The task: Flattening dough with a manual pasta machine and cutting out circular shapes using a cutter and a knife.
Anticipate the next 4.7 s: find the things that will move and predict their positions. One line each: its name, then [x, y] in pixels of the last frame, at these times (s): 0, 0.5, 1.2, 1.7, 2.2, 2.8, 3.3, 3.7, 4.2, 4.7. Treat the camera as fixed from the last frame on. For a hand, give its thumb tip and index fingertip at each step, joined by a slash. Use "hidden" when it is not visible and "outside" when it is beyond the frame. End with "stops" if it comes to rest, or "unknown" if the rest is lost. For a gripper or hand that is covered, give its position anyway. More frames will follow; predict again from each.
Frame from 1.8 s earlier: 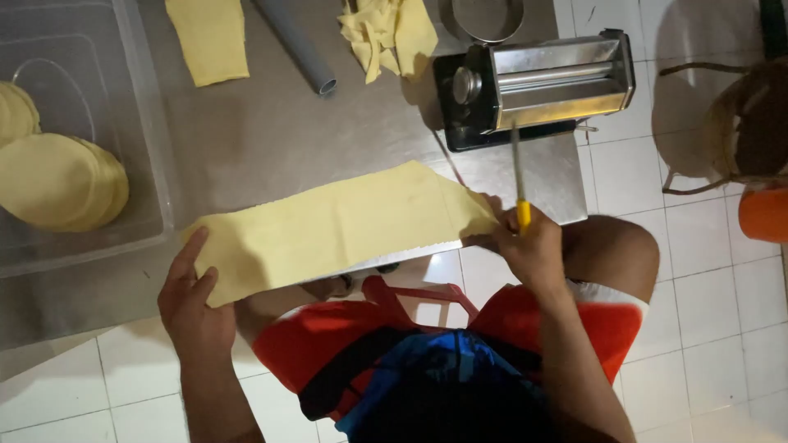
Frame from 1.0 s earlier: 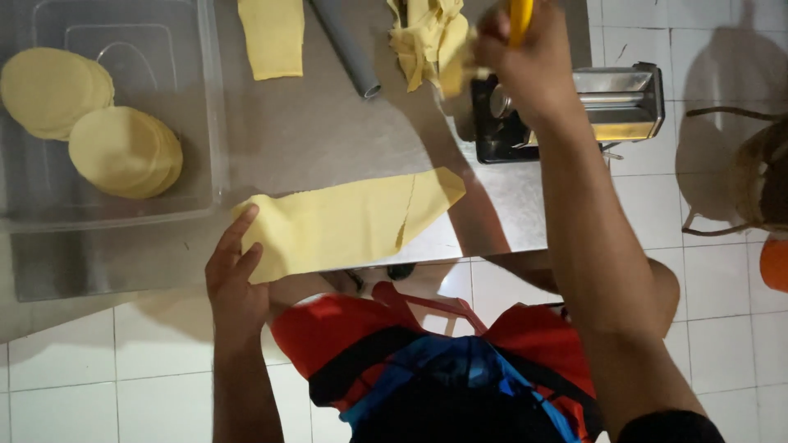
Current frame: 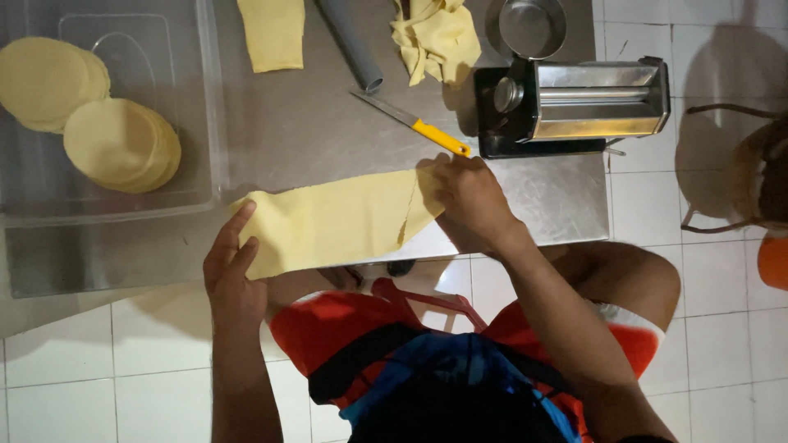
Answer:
long yellow dough sheet: [342, 220] [345, 218] [355, 220] [345, 222] [360, 218] [419, 209] [419, 210] [420, 210] [421, 210] [407, 210]
left hand: [249, 239]/[243, 209] [244, 239]/[239, 208] [239, 236]/[237, 204] [225, 237]/[226, 204] [303, 233]/[292, 187] [434, 226]/[421, 184] [419, 221]/[401, 177] [419, 220]/[400, 177] [418, 221]/[399, 177] [466, 246]/[455, 196]
right hand: [440, 193]/[436, 179] [454, 209]/[449, 175] [468, 243]/[471, 228] [363, 248]/[372, 203] [387, 229]/[372, 191] [446, 195]/[431, 194] [452, 198]/[444, 191] [464, 197]/[449, 173] [495, 196]/[482, 169] [455, 235]/[453, 188]

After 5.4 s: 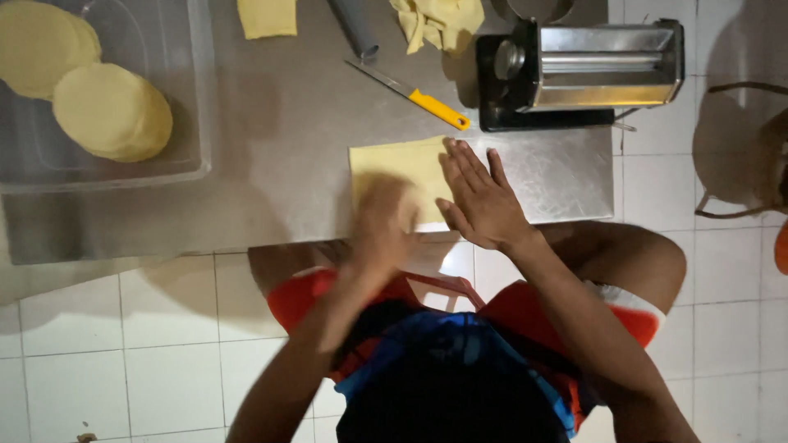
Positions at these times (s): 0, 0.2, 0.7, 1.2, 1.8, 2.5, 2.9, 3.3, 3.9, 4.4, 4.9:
long yellow dough sheet: [406, 178] [407, 185] [415, 185] [416, 182] [496, 189] [551, 211] [554, 199] [549, 213] [562, 216] [478, 193] [459, 217]
left hand: [415, 210]/[411, 189] [356, 175]/[336, 153] [366, 173]/[352, 166] [373, 178]/[360, 174] [500, 165]/[500, 159] [519, 177]/[521, 182] [541, 182]/[541, 175] [536, 184]/[537, 201] [574, 175]/[557, 208] [480, 104]/[488, 125] [392, 214]/[452, 199]
right hand: [439, 205]/[442, 156] [434, 228]/[450, 177] [432, 248]/[454, 199] [424, 235]/[454, 182] [490, 190]/[487, 182] [583, 195]/[572, 213] [603, 184]/[560, 169] [623, 176]/[560, 186] [566, 202]/[559, 191] [531, 235]/[484, 216] [474, 210]/[459, 195]

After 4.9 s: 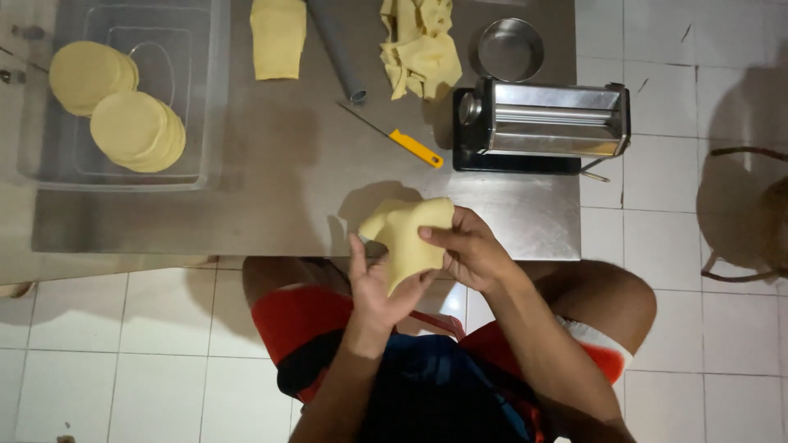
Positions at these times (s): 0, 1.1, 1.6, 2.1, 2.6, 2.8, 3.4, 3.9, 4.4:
long yellow dough sheet: [409, 236] [640, 27] [643, 39] [607, 40] [593, 44] [595, 46] [585, 50] [581, 48] [582, 41]
pasta machine crank handle: [589, 170] [589, 170] [589, 170] [589, 170] [594, 161] [590, 165] [593, 166] [602, 184] [631, 189]
left hand: [348, 228]/[405, 220] outside [584, 38]/outside [576, 2]/outside [528, 69]/outside [567, 3]/outside [536, 67]/outside [562, 46]/outside outside
right hand: [422, 230]/[411, 217] [587, 121]/[610, 152] [558, 118]/[570, 127] [617, 173]/[625, 172] [582, 171]/[581, 168] [578, 175]/[576, 173] [581, 178]/[582, 190] [600, 209]/[603, 222] [652, 231]/[653, 222]

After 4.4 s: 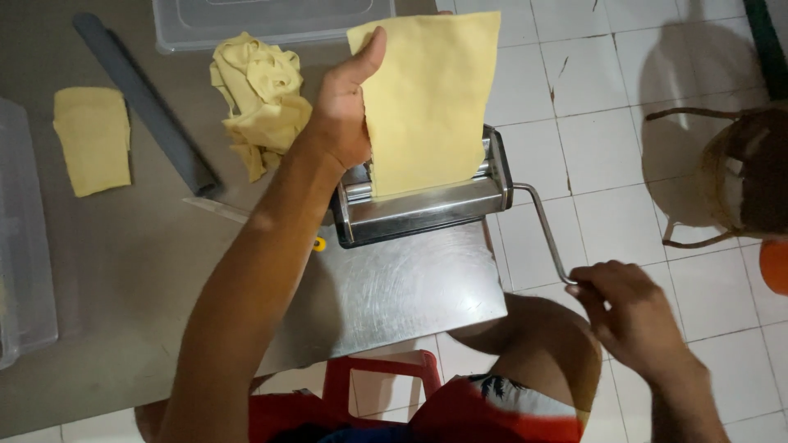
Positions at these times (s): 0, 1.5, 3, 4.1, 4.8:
long yellow dough sheet: [427, 103] [419, 112] [422, 121] [414, 133] [421, 141]
pasta machine crank handle: [547, 231] [511, 127] [561, 200] [507, 149] [529, 241]
left hand: [382, 36]/[418, 35] [384, 41]/[428, 33] [393, 48]/[437, 45] [400, 97]/[434, 51] [402, 112]/[435, 73]
right hand: [571, 291]/[570, 278] [508, 70]/[508, 88] [667, 221]/[641, 230] [482, 151]/[488, 134] [553, 282]/[555, 287]

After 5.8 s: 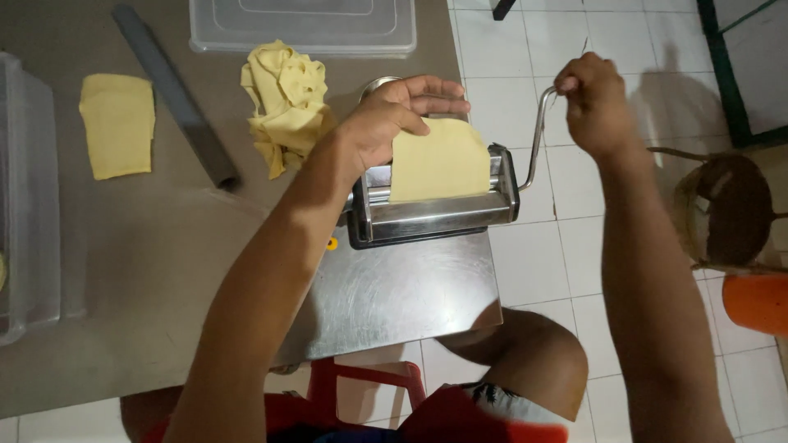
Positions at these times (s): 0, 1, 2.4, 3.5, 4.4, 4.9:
long yellow dough sheet: [440, 161] [439, 166] [438, 174] [443, 183] [434, 191] [434, 191]
pasta machine crank handle: [538, 138] [513, 200] [535, 139] [542, 252] [523, 143] [518, 192]
left hand: [423, 136]/[459, 95] [462, 140]/[445, 129] [454, 147]/[436, 156] [432, 161]/[424, 162] [426, 123]/[400, 151] [415, 125]/[406, 150]
right hand: [582, 88]/[561, 91] [503, 203]/[491, 191] [565, 70]/[564, 94] [567, 303]/[572, 307] [534, 86]/[529, 99] [498, 199]/[500, 195]

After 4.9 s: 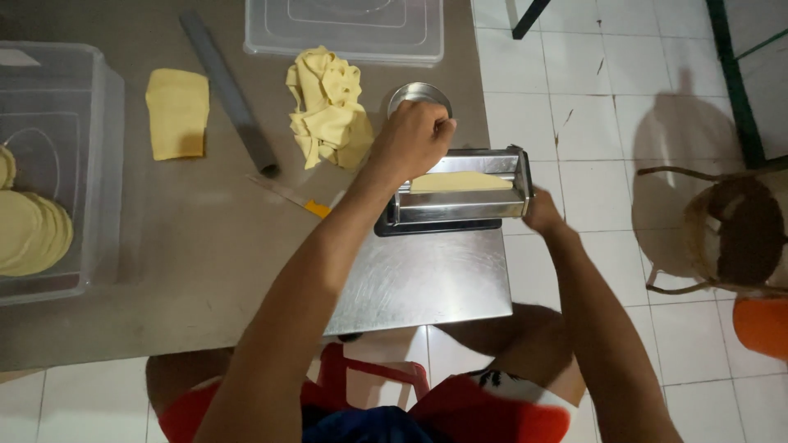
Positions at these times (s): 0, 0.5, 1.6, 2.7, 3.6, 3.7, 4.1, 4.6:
long yellow dough sheet: [458, 182] [458, 182] hidden hidden [433, 224] [431, 228] [451, 243] [450, 262]
pasta machine crank handle: [533, 194] [543, 241] [533, 183] [536, 193] [534, 201] stops
left hand: [446, 122]/[437, 144] [446, 139]/[440, 155] [443, 143]/[434, 156] [446, 143]/[435, 148] [391, 206]/[397, 232] [388, 232]/[393, 253] [436, 261]/[440, 261] [443, 258]/[444, 245]
right hand: [514, 201]/[515, 198] [552, 291]/[561, 298] [507, 165]/[514, 160] [507, 182]/[514, 154] [462, 221]/[458, 226] [463, 222]/[458, 229] [484, 250]/[486, 255] [490, 298]/[487, 301]

